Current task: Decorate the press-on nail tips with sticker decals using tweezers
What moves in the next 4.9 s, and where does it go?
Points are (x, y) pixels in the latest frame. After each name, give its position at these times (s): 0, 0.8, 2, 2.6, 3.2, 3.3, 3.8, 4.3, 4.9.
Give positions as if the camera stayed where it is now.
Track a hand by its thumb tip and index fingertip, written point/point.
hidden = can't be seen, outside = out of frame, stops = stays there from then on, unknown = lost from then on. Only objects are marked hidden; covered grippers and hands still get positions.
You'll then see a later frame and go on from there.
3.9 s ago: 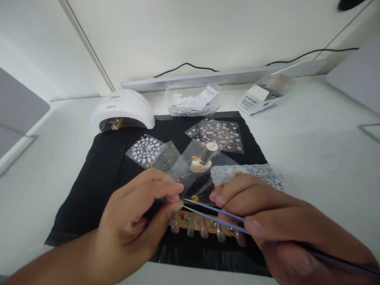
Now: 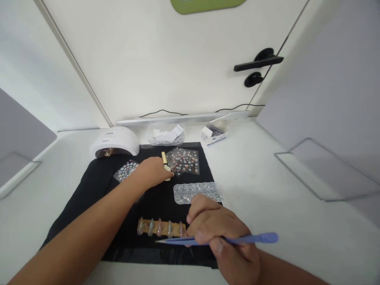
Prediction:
purple tweezers: (218, 241) (219, 243) (188, 212) (173, 200) (164, 197) stops
cream nail polish bottle with gold cap: (166, 165) (139, 165) hidden (89, 160) stops
left hand: (168, 172)/(164, 166) (145, 174)/(138, 173) unknown
right hand: (213, 241)/(193, 249) (215, 244)/(194, 253) (187, 209)/(173, 211) (169, 201)/(160, 202) (162, 200)/(153, 202) (163, 200)/(154, 203) (162, 198)/(155, 204) (162, 199)/(152, 203) (161, 198)/(151, 203)

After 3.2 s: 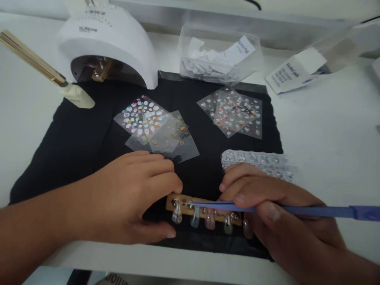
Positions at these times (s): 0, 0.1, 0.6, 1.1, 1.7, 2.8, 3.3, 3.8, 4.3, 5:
purple tweezers: (285, 210) (284, 210) (282, 207) (278, 207) (282, 209) hidden (340, 195) (346, 196) (346, 195) (352, 197)
left hand: (173, 218)/(172, 201) (174, 219)/(171, 202) (173, 218)/(170, 203) (169, 217)/(171, 203) (168, 220)/(180, 206) (177, 198)/(186, 210) (174, 194)/(186, 209) (171, 196)/(183, 213) (167, 196)/(181, 213) (176, 196)/(181, 212)
right hand: (263, 207)/(238, 207) (263, 205)/(237, 207) (260, 200)/(235, 205) (253, 198)/(231, 206) (251, 196)/(228, 204) unknown

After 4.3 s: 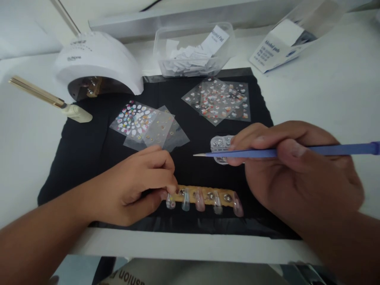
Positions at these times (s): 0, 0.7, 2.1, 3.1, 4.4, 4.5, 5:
purple tweezers: (291, 152) (292, 152) (305, 153) (314, 155) hidden hidden outside
left hand: (160, 186)/(171, 197) (167, 184)/(173, 197) (178, 218)/(168, 184) (130, 134)/(129, 128) (119, 199)/(132, 184) (118, 191)/(131, 181) (114, 176)/(123, 165)
right hand: (267, 136)/(257, 148) (264, 131)/(254, 148) (286, 135)/(257, 145) (297, 134)/(262, 148) unknown

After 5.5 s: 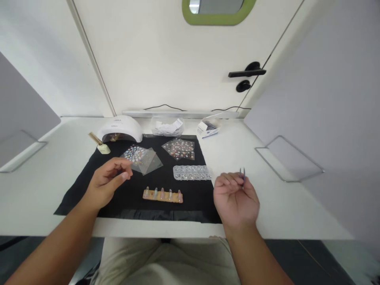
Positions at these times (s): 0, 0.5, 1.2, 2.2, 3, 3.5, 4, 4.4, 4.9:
purple tweezers: (243, 177) (259, 205) (264, 181) (227, 163) (194, 156) (191, 158) (186, 159) stops
left hand: (128, 172)/(131, 164) (131, 175)/(135, 168) (128, 184)/(137, 171) (135, 143)/(137, 135) (138, 156)/(140, 155) (145, 181)/(151, 187) stops
right hand: (241, 175)/(245, 178) (253, 201)/(259, 205) (254, 179)/(263, 182) (238, 147)/(248, 162) (190, 157)/(185, 156) (188, 158)/(182, 157) stops

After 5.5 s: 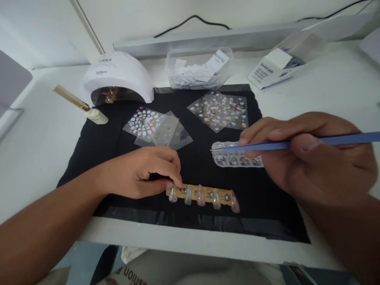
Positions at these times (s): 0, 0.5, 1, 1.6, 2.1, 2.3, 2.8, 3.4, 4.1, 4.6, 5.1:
purple tweezers: (298, 144) (298, 143) (348, 132) (352, 139) (350, 134) (340, 132) (337, 129) hidden hidden hidden hidden
clear sticker sheet with gold decals: (173, 131) (173, 131) (173, 131) (173, 131) (173, 131) (173, 131) (173, 131) (169, 111) (255, 134) (255, 169) (232, 156)
left hand: (171, 180)/(181, 192) (172, 180)/(176, 194) (169, 167)/(185, 170) (158, 133)/(145, 110) (155, 129)/(147, 108) (155, 128)/(149, 107) (151, 128)/(150, 103) (157, 125)/(157, 126) (224, 174)/(237, 145) (210, 188)/(232, 155) (197, 174)/(215, 140)
right hand: (297, 135)/(275, 136) (292, 134)/(274, 136) (324, 123)/(292, 128) (320, 128)/(291, 135) (329, 120)/(288, 133) (320, 117)/(282, 130) (318, 115)/(281, 127) unknown

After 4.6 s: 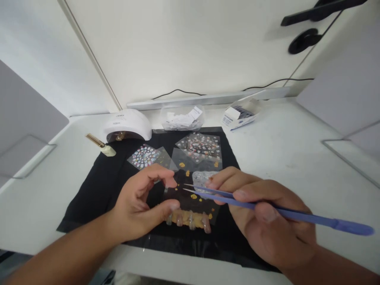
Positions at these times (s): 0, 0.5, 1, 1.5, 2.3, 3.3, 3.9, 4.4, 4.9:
purple tweezers: (278, 211) (247, 202) (232, 195) (227, 197) (249, 205) (238, 207) (239, 209) (240, 220) (233, 195)
clear sticker sheet with gold decals: (196, 186) (186, 178) (184, 172) (183, 180) (190, 182) (185, 179) (185, 180) (184, 180) (182, 176)
left hand: (174, 202)/(177, 176) (167, 191)/(171, 168) (167, 184)/(171, 164) (167, 190)/(172, 173) (171, 192)/(177, 179) (170, 192)/(177, 190) (167, 194)/(177, 196) (169, 191)/(173, 191) (167, 192)/(174, 190)
right hand: (260, 206)/(236, 200) (238, 191)/(217, 191) (228, 186)/(210, 186) (222, 188)/(204, 188) (242, 200)/(217, 195) (235, 211)/(209, 201) (239, 218)/(208, 207) (239, 230)/(211, 213) (229, 194)/(208, 191)

